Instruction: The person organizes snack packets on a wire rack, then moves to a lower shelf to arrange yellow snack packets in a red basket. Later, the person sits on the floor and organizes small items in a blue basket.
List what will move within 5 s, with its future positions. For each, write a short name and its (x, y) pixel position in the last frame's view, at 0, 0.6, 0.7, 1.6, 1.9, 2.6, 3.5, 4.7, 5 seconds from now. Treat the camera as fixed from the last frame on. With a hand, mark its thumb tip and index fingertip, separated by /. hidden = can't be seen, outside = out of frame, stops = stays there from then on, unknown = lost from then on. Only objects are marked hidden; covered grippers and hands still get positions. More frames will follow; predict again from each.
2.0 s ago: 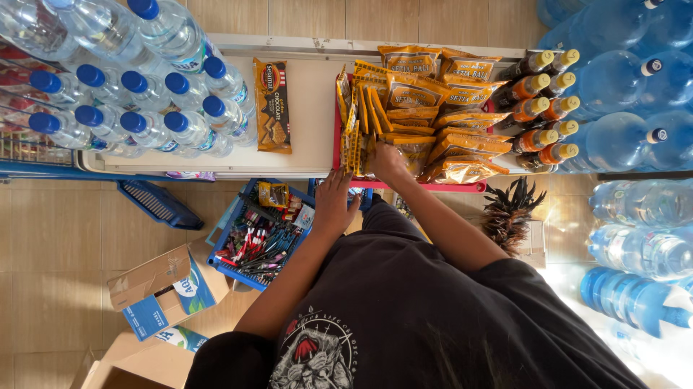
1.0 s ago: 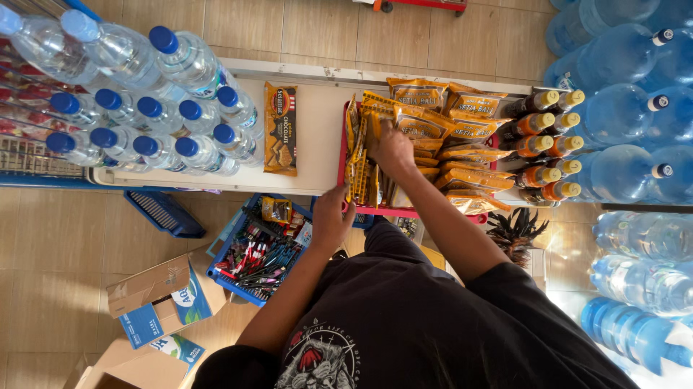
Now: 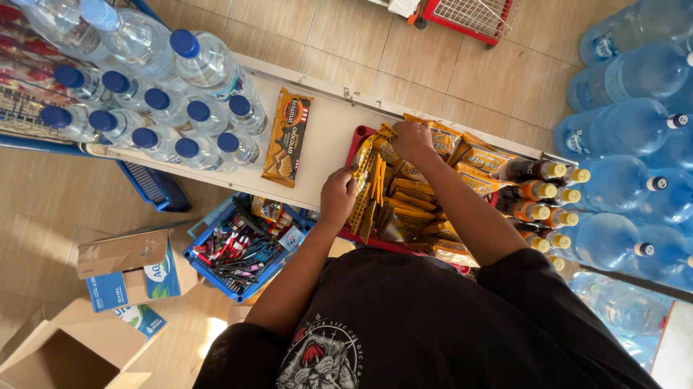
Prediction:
bunch of small yellow snack packets: (376, 178) (365, 186) (364, 185) (361, 183) (365, 186) (375, 174) stops
left hand: (354, 178)/(355, 168) (344, 191)/(340, 185) (346, 208)/(338, 202) (357, 235)/(350, 213) (351, 243)/(346, 217) (332, 252)/(331, 232) (368, 306)/(368, 293) (419, 336)/(428, 323) (423, 341)/(438, 320)
right hand: (392, 139)/(396, 136) (369, 181)/(364, 170) (376, 184)/(368, 171) (352, 173)/(353, 168) (349, 185)/(353, 170) (452, 235)/(480, 218) (442, 307)/(468, 289) (443, 373)/(462, 372) (453, 354)/(472, 354)

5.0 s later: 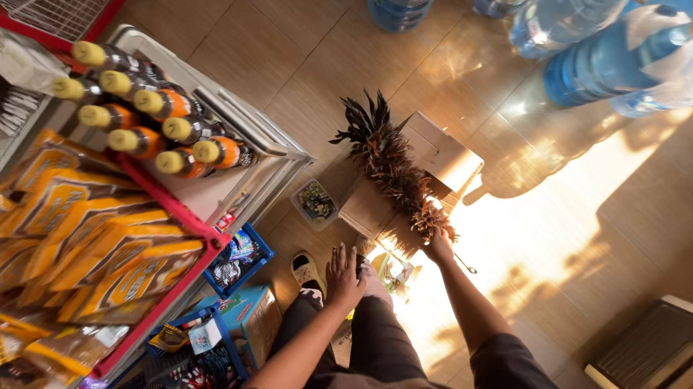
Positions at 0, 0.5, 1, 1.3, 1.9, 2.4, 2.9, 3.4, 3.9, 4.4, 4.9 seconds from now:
brown feather duster: (395, 173) (391, 177) (316, 235) (294, 203) (273, 198) stops
bunch of small yellow snack packets: (27, 311) (27, 311) (27, 311) (27, 311) (27, 311) (27, 311) (27, 311) (27, 311) (27, 311) (50, 291) (54, 287)
left hand: (364, 274)/(352, 244) (374, 262)/(363, 238) (345, 273)/(328, 248) (305, 237)/(284, 212) (294, 305)/(272, 280) (189, 327)/(176, 305) outside/(155, 371) (127, 347)/(86, 347) (149, 337)/(106, 328) (151, 342)/(105, 331) (156, 340)/(104, 332)
right hand: (411, 240)/(431, 213) (420, 219)/(419, 203) (371, 282)/(369, 260) (303, 228)/(305, 204) (304, 291)/(302, 267) outside/(142, 381) (173, 329)/(143, 315) (108, 338)/(110, 302) (116, 323)/(139, 307) (68, 290)/(62, 260) (79, 281)/(79, 263)

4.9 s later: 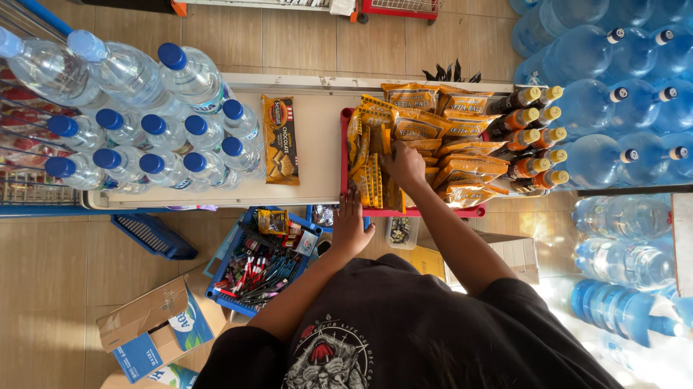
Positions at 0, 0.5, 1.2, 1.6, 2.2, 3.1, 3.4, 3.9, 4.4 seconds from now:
left hand: (373, 225)/(356, 192) (368, 224)/(348, 189) (386, 219)/(351, 179) (387, 216)/(357, 183) (389, 263)/(354, 256) (369, 266)/(335, 258) (340, 280)/(308, 268) (293, 307)/(258, 301) (295, 313)/(259, 317)
right hand: (389, 156)/(395, 146) (472, 217)/(480, 208) (478, 200)/(463, 199) (455, 225)/(444, 221) (411, 246)/(400, 233) (387, 247)/(373, 235) (358, 262)/(346, 246) (309, 286)/(298, 268) (312, 264)/(295, 249)

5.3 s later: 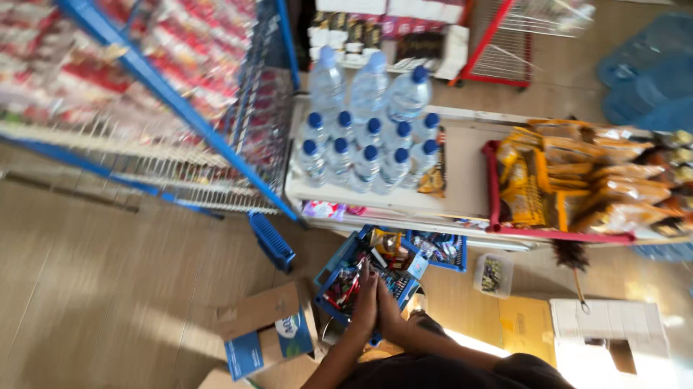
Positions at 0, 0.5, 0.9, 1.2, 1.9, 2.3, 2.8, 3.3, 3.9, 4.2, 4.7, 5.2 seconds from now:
left hand: (369, 277)/(367, 260) (528, 277)/(520, 231) (474, 172)/(494, 155) (431, 203)/(478, 170) (430, 287)/(428, 247) (393, 303)/(454, 315) (305, 314)/(319, 304) (360, 298)/(344, 284) (360, 300)/(342, 284) (361, 300)/(342, 283) (359, 296)/(339, 280) (364, 290)/(341, 276)
right hand: (384, 272)/(367, 269) (490, 219)/(452, 212) (605, 173)/(533, 160) (622, 189)/(545, 165) (467, 330)/(440, 272) (493, 355)/(485, 299) (422, 268)/(399, 270) (360, 295)/(354, 278) (364, 299)/(355, 285) (363, 295)/(352, 282) (359, 291)/(349, 282) (371, 296)/(363, 287)

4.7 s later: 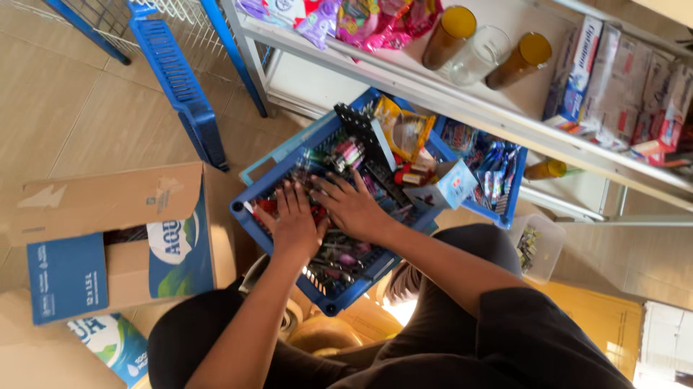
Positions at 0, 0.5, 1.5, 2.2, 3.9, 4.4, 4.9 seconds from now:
yellow ABC sachet: (403, 130) (403, 130) (399, 130) (381, 242) hidden hidden hidden
left hand: (327, 222)/(297, 185) (337, 214)/(302, 180) (354, 243)/(343, 213) (367, 259)/(367, 244) (352, 258)/(355, 246) (353, 256)/(356, 245) (335, 251)/(338, 239)
right hand: (329, 211)/(314, 189) (349, 223)/(338, 202) (414, 140)/(421, 127) (398, 259)/(399, 241) unknown

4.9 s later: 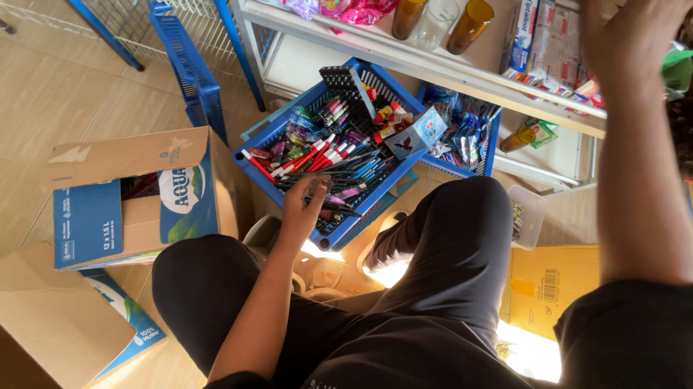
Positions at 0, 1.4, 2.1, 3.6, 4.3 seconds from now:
black plastic grid organizer: (348, 95) (350, 102) (313, 151) (249, 167) (309, 164)
left hand: (325, 186)/(327, 178) (308, 167)/(310, 156) (301, 171)/(299, 160) (241, 171)/(247, 166) (307, 170)/(309, 164)
right hand: (578, 23)/(594, 2) (380, 115)/(382, 110) (348, 167)/(334, 132) (344, 128)/(330, 118) (324, 150)/(314, 136)

